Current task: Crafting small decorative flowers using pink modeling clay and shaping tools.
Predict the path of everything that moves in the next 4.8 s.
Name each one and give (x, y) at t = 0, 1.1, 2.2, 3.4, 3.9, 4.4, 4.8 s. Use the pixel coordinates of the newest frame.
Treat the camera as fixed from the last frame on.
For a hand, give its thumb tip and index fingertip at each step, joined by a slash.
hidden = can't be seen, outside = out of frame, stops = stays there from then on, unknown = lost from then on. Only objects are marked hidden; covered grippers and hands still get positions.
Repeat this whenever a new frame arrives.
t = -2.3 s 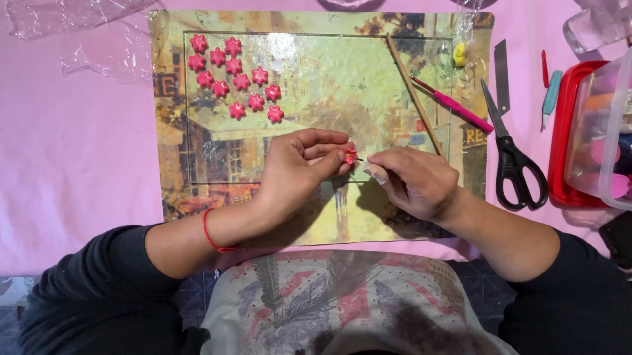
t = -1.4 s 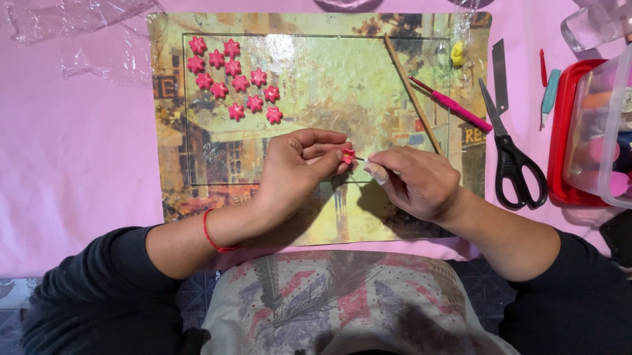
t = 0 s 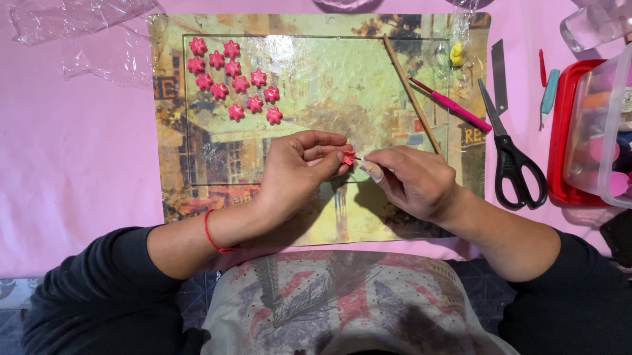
white-handled needle tool: (365, 162) (366, 163) (368, 161) (398, 165) (397, 161) (396, 160) (389, 160)
right hand: (368, 162)/(367, 160) (367, 162)/(368, 160) (370, 161)/(370, 157) (410, 164)/(407, 160) (408, 161)/(405, 157) (407, 162)/(408, 156) (394, 161)/(401, 153)

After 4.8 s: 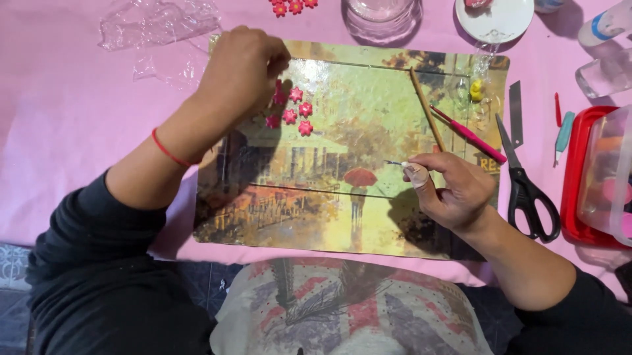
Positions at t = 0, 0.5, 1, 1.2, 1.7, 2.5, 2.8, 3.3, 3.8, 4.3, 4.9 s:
pink clay flower with yellow center: hidden hidden hidden (349, 43) (390, 148) (395, 156) (390, 164) (388, 164) (388, 160) stops
white-handled needle tool: (405, 165) (397, 167) (404, 158) (415, 142) (439, 141) (445, 135) (439, 140) stops
left hand: (272, 64)/(281, 67) (316, 11)/(313, 15) (334, 20)/(331, 18) (350, 51)/(348, 49) (391, 149)/(385, 150) (388, 150)/(396, 142) (389, 177)/(389, 155) (387, 159)/(385, 156) (385, 155)/(381, 154) (384, 158)/(381, 164) (383, 157)/(380, 162)
right hand: (409, 166)/(417, 159) (402, 167)/(401, 164) (405, 158)/(410, 156) (419, 148)/(423, 137) (398, 158)/(428, 152) (400, 148)/(434, 144) (397, 159)/(431, 150) stops

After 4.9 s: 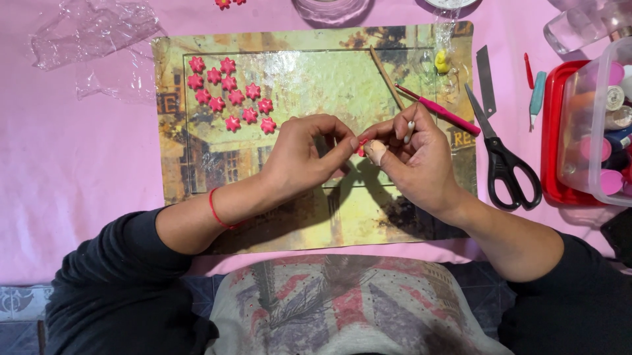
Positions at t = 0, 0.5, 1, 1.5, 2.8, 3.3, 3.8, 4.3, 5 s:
left hand: (354, 147)/(352, 152) (354, 143)/(357, 133) (355, 141)/(354, 139) (356, 139)/(353, 139) (357, 138)/(355, 137) stops

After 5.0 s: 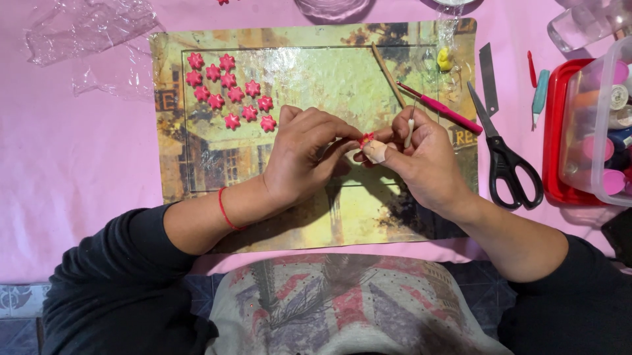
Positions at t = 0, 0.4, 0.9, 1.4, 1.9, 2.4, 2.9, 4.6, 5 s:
white-handled needle tool: (411, 124) (416, 124) (413, 128) (416, 125) (421, 124) (418, 124) (417, 125) (424, 125) (426, 126)
left hand: (359, 141)/(360, 135) (362, 147)/(354, 135) (360, 142)/(361, 139) (359, 139)/(359, 135) (359, 142)/(360, 141) (357, 139)/(356, 137) (368, 152)/(364, 131) unknown
right hand: (367, 146)/(405, 137) (370, 144)/(407, 138) (368, 147)/(407, 142) (369, 142)/(408, 135) (371, 140)/(411, 137) (379, 138)/(413, 136) (373, 141)/(410, 138) (387, 138)/(415, 138) (389, 139)/(417, 138)

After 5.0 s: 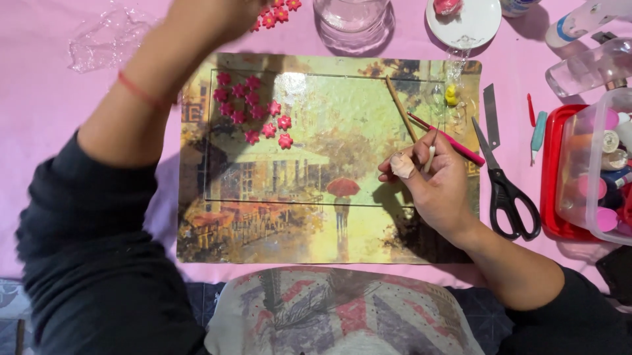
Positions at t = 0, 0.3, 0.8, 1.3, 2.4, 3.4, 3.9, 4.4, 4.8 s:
white-handled needle tool: (432, 152) (426, 151) (428, 152) (403, 162) hidden (447, 116) stops
plain pink clay flower: (274, 107) (274, 107) hidden hidden (352, 157) (347, 157) (347, 148) (348, 143) (351, 148)
pink-handled crochet hook: (448, 140) (448, 140) (448, 140) (448, 140) (435, 137) (447, 158) (416, 172) (421, 180) (407, 188)
left hand: (255, 22)/(269, 28) (253, 87)/(260, 84) (272, 110)/(274, 113) (271, 112)/(273, 114) (355, 164)/(356, 155) (357, 161)/(355, 150) (352, 151)/(354, 139) (350, 149)/(353, 136) (356, 153)/(357, 139)
right hand: (396, 161)/(422, 162) (391, 164)/(418, 163) (393, 164)/(419, 164) (376, 174)/(397, 175) (446, 125)/(445, 119) (458, 115)/(441, 160) (385, 161)/(383, 159) (382, 172)/(389, 159) (370, 178)/(378, 168)

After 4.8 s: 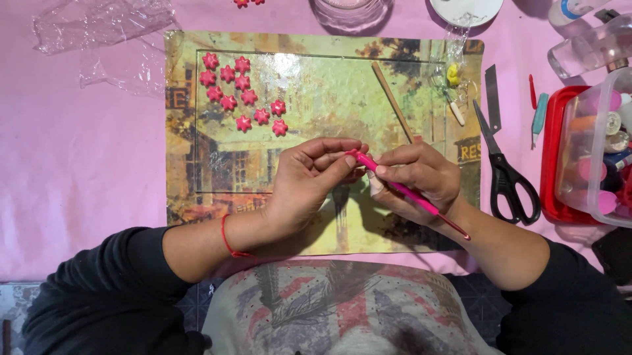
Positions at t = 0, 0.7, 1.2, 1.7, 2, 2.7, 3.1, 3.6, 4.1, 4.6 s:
plain pink clay flower: (353, 154) (359, 164) (340, 186) (340, 184) (339, 186) (341, 187) (338, 181) (338, 183) (341, 181) (334, 177)
pink-handled crochet hook: (411, 194) (390, 184) (382, 203) (404, 220) (389, 224) (400, 210) (399, 216) (388, 218) (391, 217) (393, 222)
left hand: (356, 156)/(356, 141) (351, 163)/(355, 127) (326, 102)/(410, 130) (301, 115)/(400, 127) (299, 116)/(402, 127) (313, 118)/(412, 139) (297, 112)/(405, 127) (296, 117)/(403, 127) (300, 121)/(402, 130) (283, 112)/(393, 112)
right hand: (371, 181)/(379, 172) (366, 157)/(379, 167) (343, 178)/(364, 189) (385, 203)/(390, 185) (367, 227)/(368, 198) (369, 204)/(372, 191) (375, 210)/(379, 193) (364, 221)/(368, 192) (357, 205)/(363, 191) (364, 217)/(369, 195)

